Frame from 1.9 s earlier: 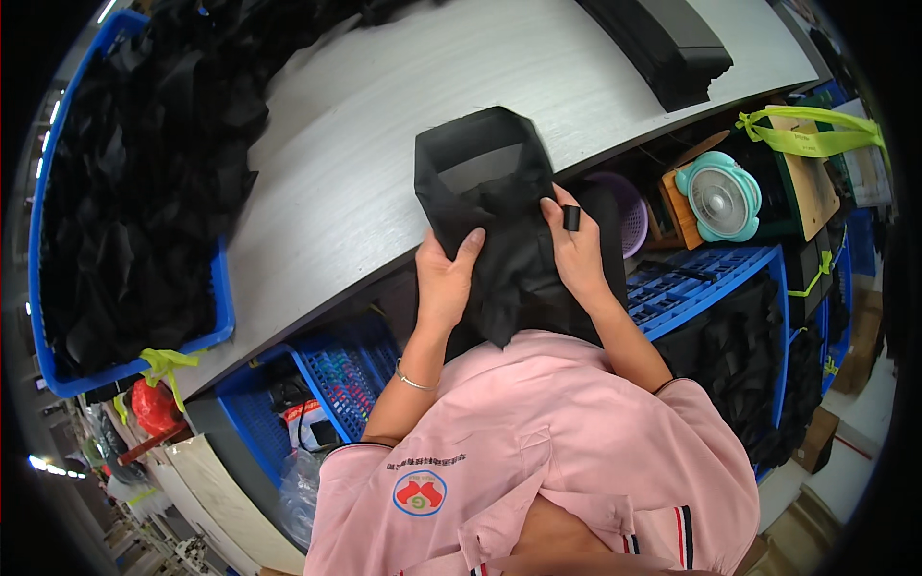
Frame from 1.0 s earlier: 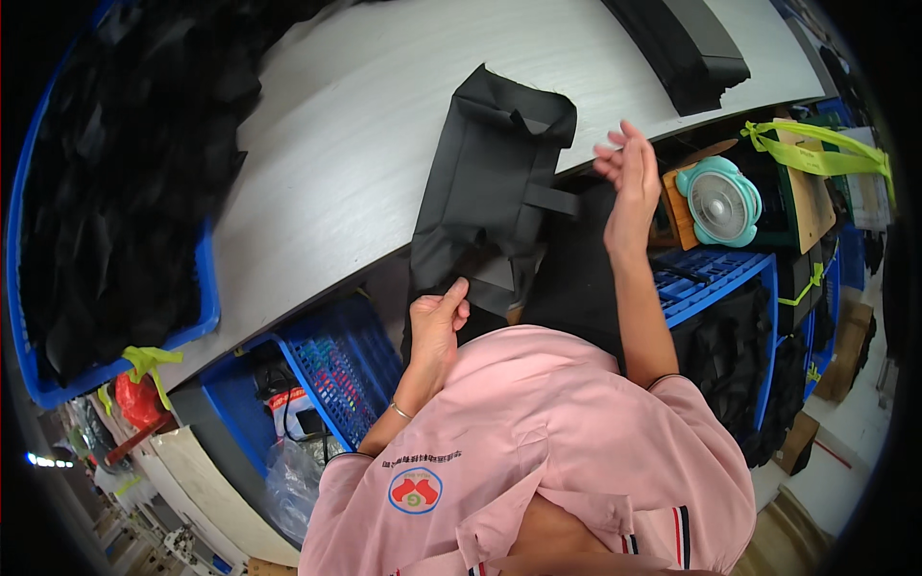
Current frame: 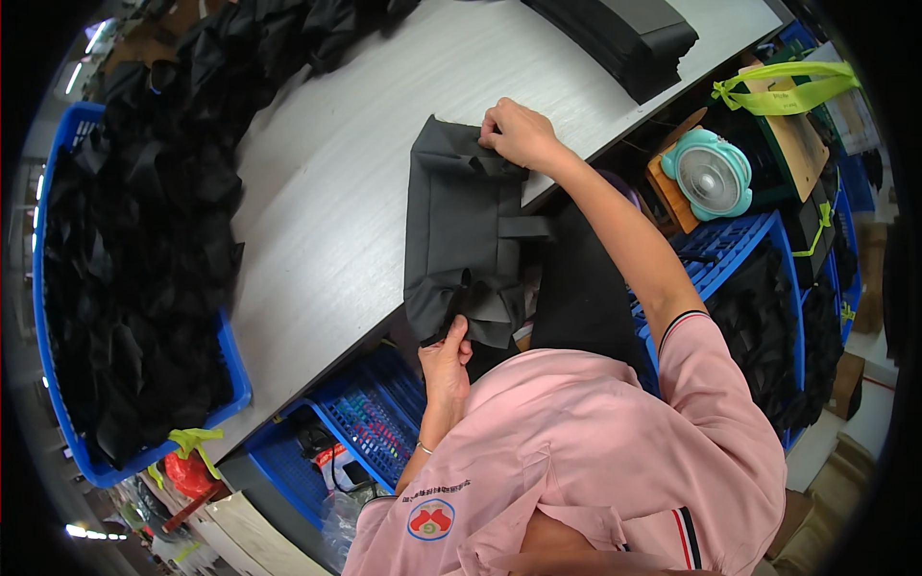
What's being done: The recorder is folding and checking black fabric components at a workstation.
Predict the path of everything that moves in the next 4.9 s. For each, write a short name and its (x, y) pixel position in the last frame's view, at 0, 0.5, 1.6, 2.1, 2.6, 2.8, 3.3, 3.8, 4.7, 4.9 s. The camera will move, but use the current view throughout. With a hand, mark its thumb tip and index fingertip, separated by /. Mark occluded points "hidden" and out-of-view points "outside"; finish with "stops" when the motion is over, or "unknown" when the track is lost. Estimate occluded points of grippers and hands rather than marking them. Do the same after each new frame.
black fabric sleeve with strap loop: (464, 228) (465, 228) (454, 229) (447, 227) (443, 231) (443, 234) (424, 243) (425, 246) (423, 239) (415, 242)
left hand: (462, 317)/(456, 322) (465, 321)/(462, 331) (443, 318)/(448, 336) (422, 319)/(431, 332) (414, 320)/(430, 334) (410, 319)/(416, 331) (382, 327)/(372, 333) (385, 330)/(380, 335) (366, 329)/(368, 335) (373, 330)/(373, 322)
right hand: (487, 140)/(491, 140) (479, 132)/(488, 130) (500, 137)/(507, 133) (500, 141)/(510, 137) (500, 149)/(508, 147) (493, 138)/(504, 146) (494, 162)/(506, 169) (505, 161)/(502, 165) (496, 159)/(499, 152) (481, 184)/(494, 174)

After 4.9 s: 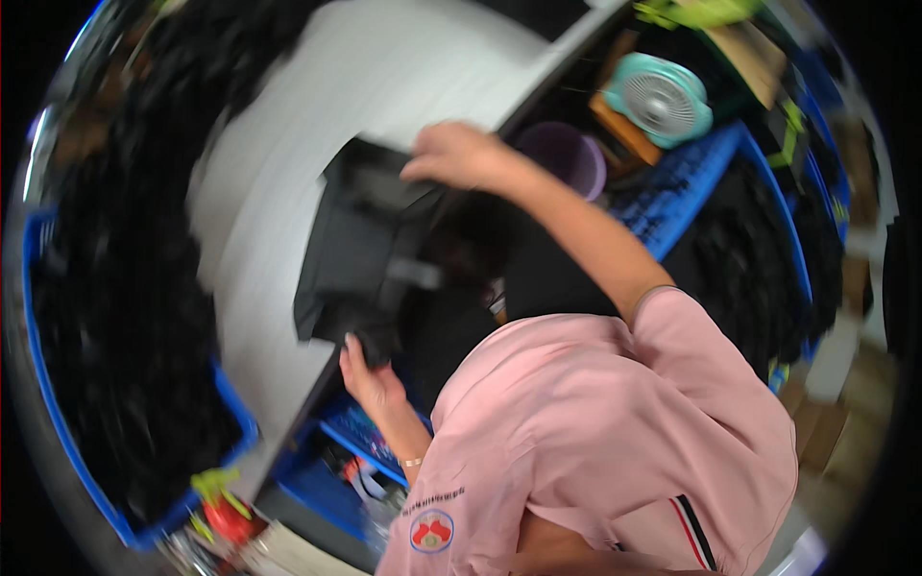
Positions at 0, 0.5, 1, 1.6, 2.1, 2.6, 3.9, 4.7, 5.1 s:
black fabric sleeve with strap loop: (363, 245) (503, 245) (758, 330) (747, 248) hidden hidden hidden hidden hidden
black fabric sleeve with strap loop: hidden hidden hidden hidden hidden hidden (420, 205) (368, 277) (427, 292)
left hand: (348, 339)/(348, 331) (404, 292)/(400, 274) (469, 276)/(467, 264) (451, 300)/(452, 287) (412, 310)/(414, 296) (211, 293)/(198, 296) (514, 294)/(513, 286) (317, 261)/(325, 259) (352, 288)/(355, 283)
right hand: (410, 170)/(424, 157) (572, 232)/(561, 211) (749, 353)/(750, 345) (748, 261)/(762, 271) (442, 117)/(427, 92) (448, 114)/(435, 90) (343, 138)/(333, 139) (419, 245)/(402, 212) (426, 232)/(405, 227)

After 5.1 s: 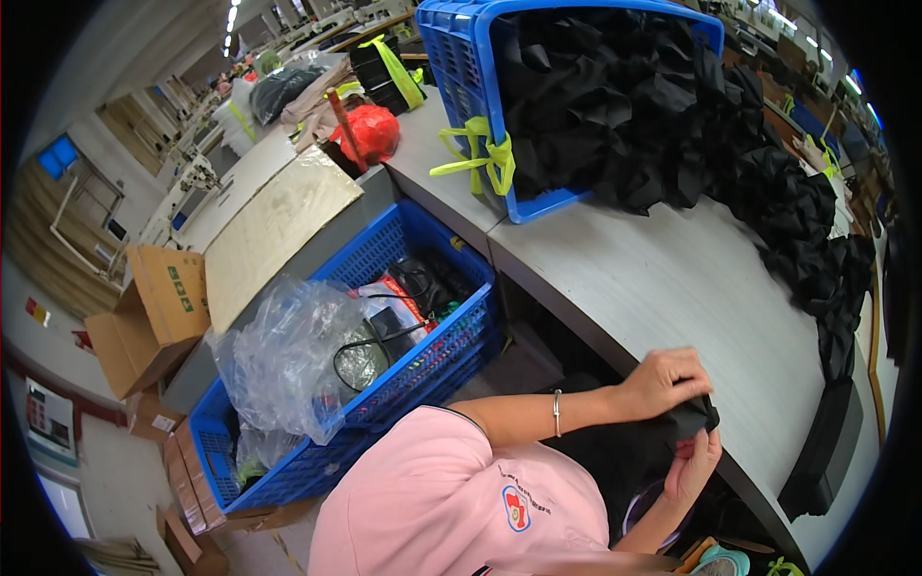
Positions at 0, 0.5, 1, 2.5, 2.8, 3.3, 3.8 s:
black fabric sleeve with strap loop: (666, 432) (647, 484) (595, 371) (672, 337) (716, 328) (724, 342) (731, 344)
left hand: (702, 386)/(700, 385) (663, 475)/(666, 490) (653, 307)/(655, 309) (641, 337)/(655, 341) (658, 350)/(663, 346) (708, 306)/(716, 323) (722, 332)/(723, 355)
right hand: (702, 430)/(700, 412) (624, 409)/(619, 410) (674, 418)/(661, 413) (736, 378)/(731, 378) (778, 358)/(776, 356) (732, 388)/(718, 372) (708, 389)/(717, 375)

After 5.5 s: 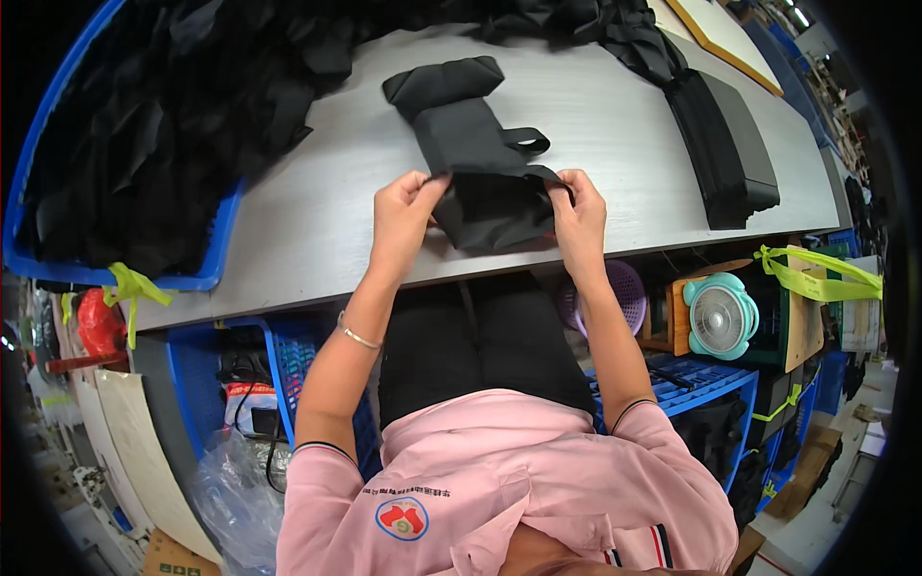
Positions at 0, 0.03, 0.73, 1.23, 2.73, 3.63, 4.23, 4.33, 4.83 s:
black fabric sleeve with strap loop: (468, 148) (471, 151) (447, 153) (451, 158) (444, 156) (432, 154) (499, 192) (493, 200) (560, 203)
flat black rectangular insert panel: (742, 132) (742, 132) (742, 132) (733, 137) (574, 274) (508, 231) hidden hidden hidden
left hand: (439, 187)/(431, 191) (448, 192)/(439, 194) (411, 214)/(399, 188) (430, 220)/(405, 190) (598, 294)/(601, 268) (430, 233)/(442, 180) (529, 306)/(580, 285) (535, 325)/(578, 293) (524, 291)/(533, 240)
right hand: (555, 181)/(557, 184) (555, 181)/(556, 186) (643, 159)/(659, 133) (719, 148)/(733, 141) (585, 334)/(600, 303) (553, 299)/(555, 271) (523, 280)/(521, 260) (524, 260)/(518, 241) (585, 222)/(563, 204)

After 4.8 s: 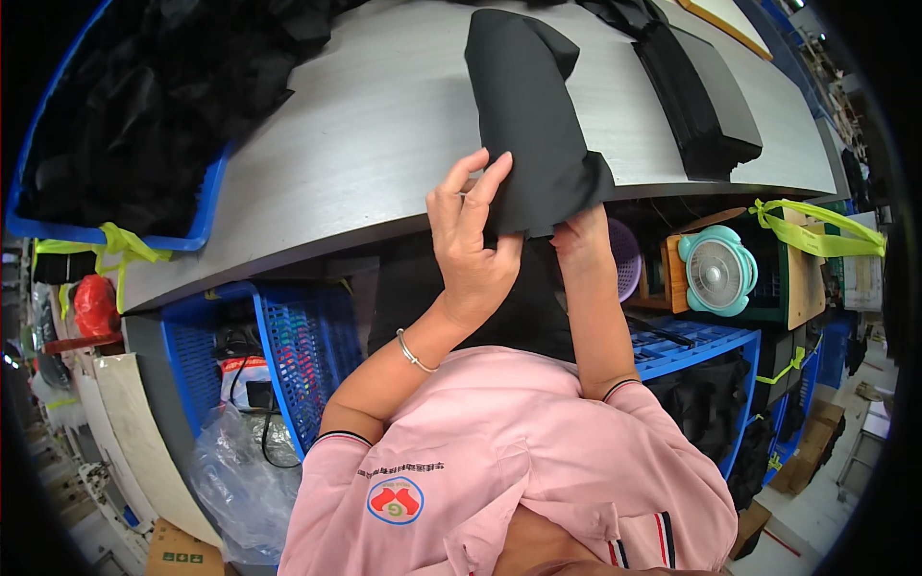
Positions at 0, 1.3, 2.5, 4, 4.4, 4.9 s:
black fabric sleeve with strap loop: (530, 127) (492, 121) (482, 131) (612, 291) (672, 468) hidden
left hand: (503, 222)/(505, 162) (438, 224)/(443, 200) (445, 248)/(435, 235) (499, 225)/(510, 201) (504, 236)/(511, 226) (411, 123)/(414, 112)
right hand: (561, 151)/(539, 139) (489, 197)/(481, 182) (462, 228)/(465, 217) (634, 303)/(633, 285) (665, 476)/(675, 477) (655, 470)/(654, 472)

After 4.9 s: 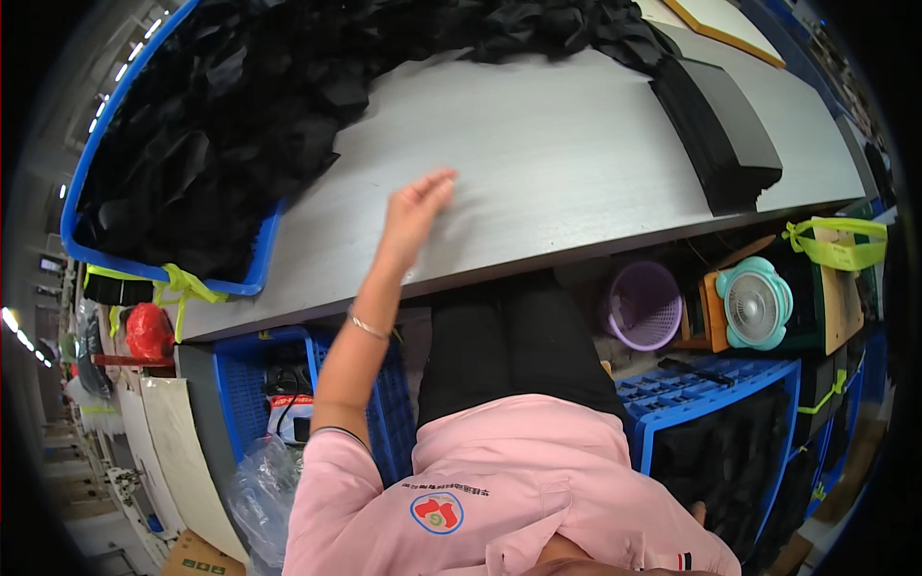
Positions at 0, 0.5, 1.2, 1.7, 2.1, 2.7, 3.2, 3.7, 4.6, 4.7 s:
black fabric sleeve: hidden (350, 86) (534, 208) (571, 214) (511, 219) (566, 256) (557, 315) (589, 341) (595, 263) (601, 231)
left hand: (447, 186)/(450, 175) (359, 102)/(344, 104) (510, 239)/(468, 191) (536, 239)/(535, 232) (543, 273)/(539, 274) (570, 370)/(569, 371) (562, 381)/(556, 379) (601, 413)/(604, 411) (520, 226)/(504, 210) (558, 279)/(528, 230)
right hand: (695, 513)/(694, 515) (675, 339)/(677, 333) (551, 255)/(551, 217) (570, 289)/(584, 278) (518, 269)/(523, 264) (490, 255)/(492, 238) (524, 308)/(522, 274) (564, 319)/(563, 277) (592, 230)/(587, 204) (592, 212)/(588, 189)

